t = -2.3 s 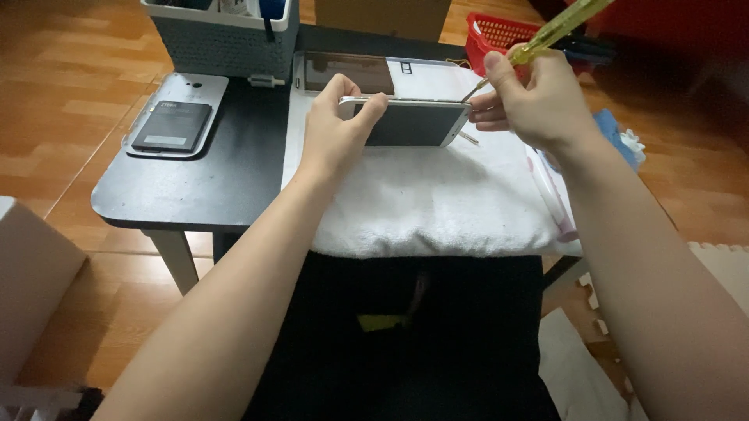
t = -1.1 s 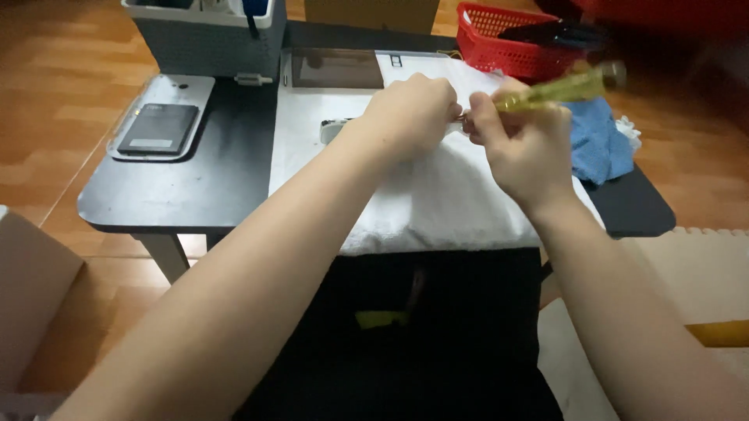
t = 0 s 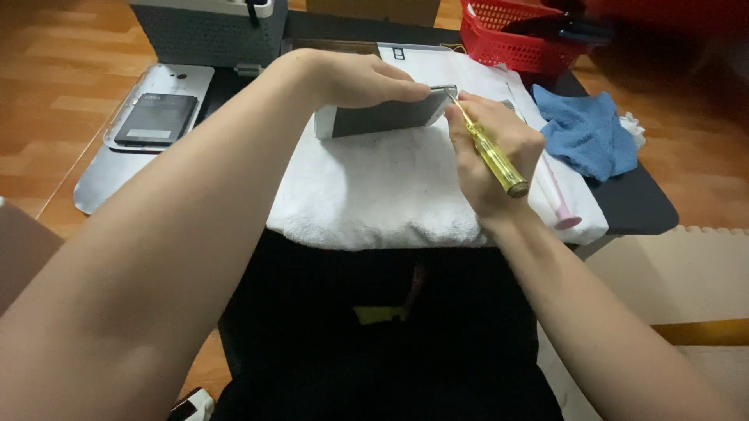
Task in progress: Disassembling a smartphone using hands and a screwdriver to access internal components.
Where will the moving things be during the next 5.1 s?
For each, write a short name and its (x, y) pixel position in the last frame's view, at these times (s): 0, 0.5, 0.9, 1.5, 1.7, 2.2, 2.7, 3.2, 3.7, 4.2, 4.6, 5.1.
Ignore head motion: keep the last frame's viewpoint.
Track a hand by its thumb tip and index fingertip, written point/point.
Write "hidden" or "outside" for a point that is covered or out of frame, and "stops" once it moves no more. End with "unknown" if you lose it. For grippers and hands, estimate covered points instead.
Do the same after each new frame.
yellow-handled screwdriver: (488, 147) (505, 116) (503, 119) (525, 76) (517, 92) (526, 55) (497, 20) (520, 96) (505, 122) (522, 56) (516, 82) (474, 146)
left hand: (432, 90)/(420, 90) (418, 99)/(400, 98) (396, 84)/(372, 87) (357, 66)/(351, 103) (362, 74)/(360, 112) (366, 93)/(363, 124) (367, 91)/(369, 120) (367, 87)/(366, 118) (367, 91)/(370, 110) (372, 99)/(371, 118) (366, 91)/(361, 124) (366, 90)/(373, 105)
right hand: (452, 106)/(450, 112) (457, 81)/(462, 121) (456, 84)/(463, 123) (457, 70)/(454, 80) (456, 80)/(454, 85) (453, 74)/(452, 82) (446, 69)/(452, 70) (458, 84)/(452, 92) (451, 91)/(443, 93) (446, 79)/(450, 89) (451, 83)/(447, 91) (425, 104)/(415, 107)

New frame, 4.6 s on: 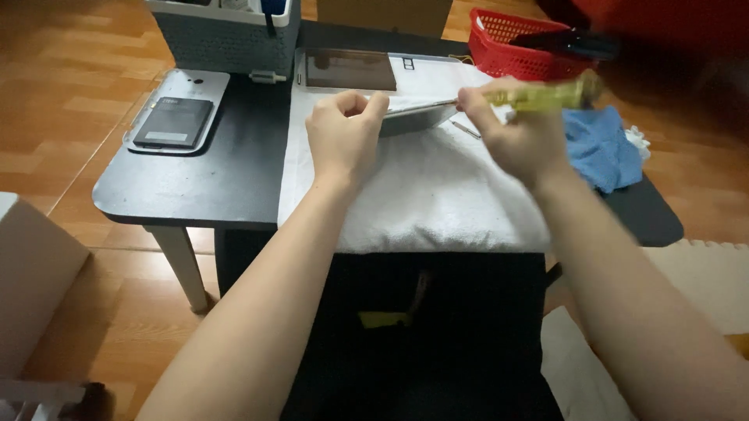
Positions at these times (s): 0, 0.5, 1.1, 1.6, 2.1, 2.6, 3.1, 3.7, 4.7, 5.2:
yellow-handled screwdriver: (527, 96) (485, 157) (499, 146) (497, 139) (487, 142) (494, 75) (485, 44) (473, 109) (489, 121) (490, 81)
left hand: (379, 102)/(374, 133) (379, 100)/(386, 115) (374, 104)/(384, 121) (376, 105)/(382, 128) (374, 103)/(377, 128) (375, 100)/(356, 130) (377, 98)/(369, 134) (379, 92)/(379, 108) stops
right hand: (463, 95)/(458, 103) (439, 116)/(428, 119) (448, 111)/(438, 118) (442, 107)/(435, 113) (437, 111)/(431, 111) (434, 88)/(444, 108) (434, 89)/(448, 103) (419, 85)/(419, 85) (443, 90)/(426, 85) (427, 84)/(412, 79)

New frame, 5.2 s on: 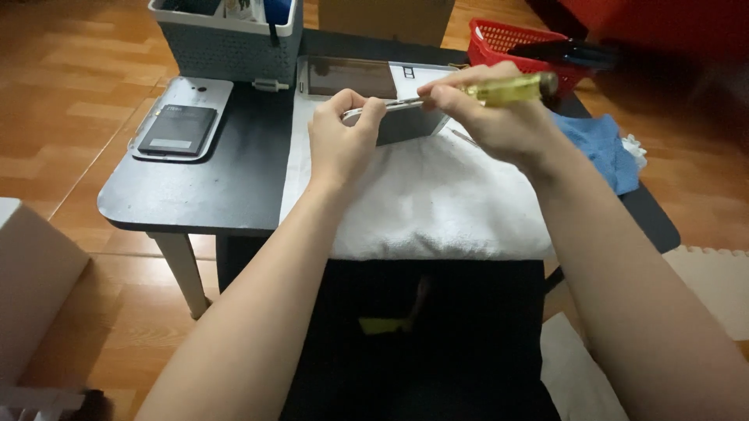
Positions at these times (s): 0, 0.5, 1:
yellow-handled screwdriver: (489, 92) (462, 132) (468, 106)
right hand: (428, 95)/(414, 90) (415, 111)/(406, 99) (414, 99)/(399, 105)

